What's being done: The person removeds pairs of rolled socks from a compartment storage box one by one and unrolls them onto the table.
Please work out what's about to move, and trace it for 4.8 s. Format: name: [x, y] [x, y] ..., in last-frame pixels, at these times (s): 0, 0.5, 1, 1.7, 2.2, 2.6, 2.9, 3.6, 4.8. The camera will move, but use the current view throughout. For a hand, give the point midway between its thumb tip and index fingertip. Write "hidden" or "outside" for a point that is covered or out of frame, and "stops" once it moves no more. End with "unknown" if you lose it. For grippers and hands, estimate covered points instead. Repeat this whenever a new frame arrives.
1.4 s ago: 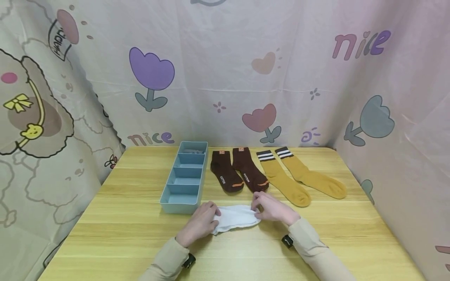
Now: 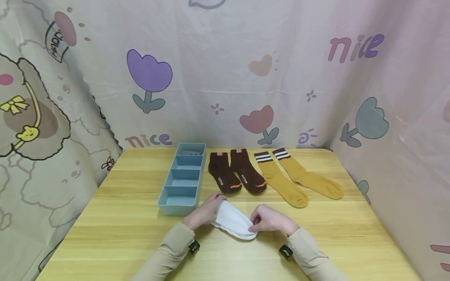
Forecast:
white ankle sock: [233, 219] [234, 218] [233, 217] [232, 217] [232, 215] [237, 212] [247, 210] [258, 216] [259, 209]
left hand: [214, 208] [216, 206] [215, 206] [212, 204] [216, 196] [220, 188] [226, 187] [234, 201] [192, 180]
right hand: [249, 233] [248, 232] [248, 232] [246, 236] [244, 238] [254, 234] [265, 232] [275, 236] [246, 195]

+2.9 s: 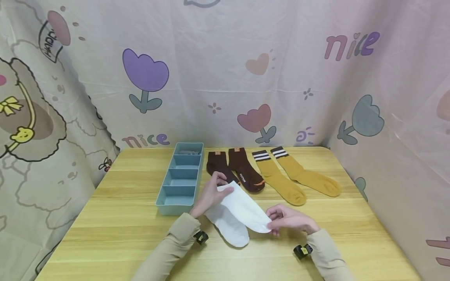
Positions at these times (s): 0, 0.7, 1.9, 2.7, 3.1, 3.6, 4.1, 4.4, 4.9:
white ankle sock: [245, 208] [256, 214] [258, 208] stops
left hand: [225, 186] [233, 200] [190, 180] [160, 175] stops
right hand: [263, 230] [273, 235] [245, 194] [200, 166] [182, 153] [178, 153] [177, 156] [172, 156] [175, 154]

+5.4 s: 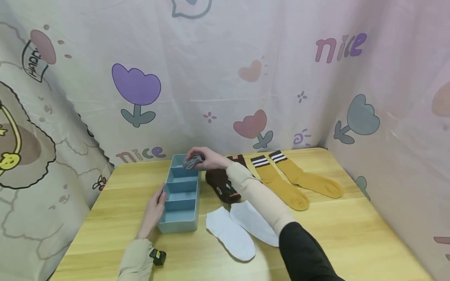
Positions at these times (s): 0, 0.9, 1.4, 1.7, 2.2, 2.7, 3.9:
gray ankle sock: [193, 162] [264, 204] [289, 214] [290, 215] [291, 212] [294, 216] [294, 222]
left hand: [158, 190] [230, 203] [274, 215] [281, 219] [282, 218] [282, 226] [284, 236]
right hand: [184, 165] [255, 209] [284, 218] [287, 219] [287, 216] [294, 217] [284, 207]

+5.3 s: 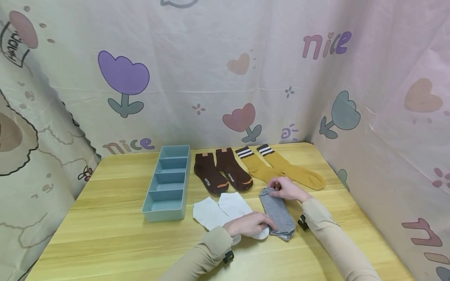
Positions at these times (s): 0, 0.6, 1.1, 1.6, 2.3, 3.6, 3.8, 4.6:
gray ankle sock: [278, 213] [278, 212] [278, 210] [279, 211] [280, 207] [283, 216] [283, 216] [293, 206]
left hand: [269, 230] [269, 230] [269, 230] [273, 229] [256, 211] [254, 206] [254, 205] [264, 195]
right hand: [266, 194] [264, 191] [264, 184] [267, 187] [298, 209] [298, 229] [299, 229] unknown

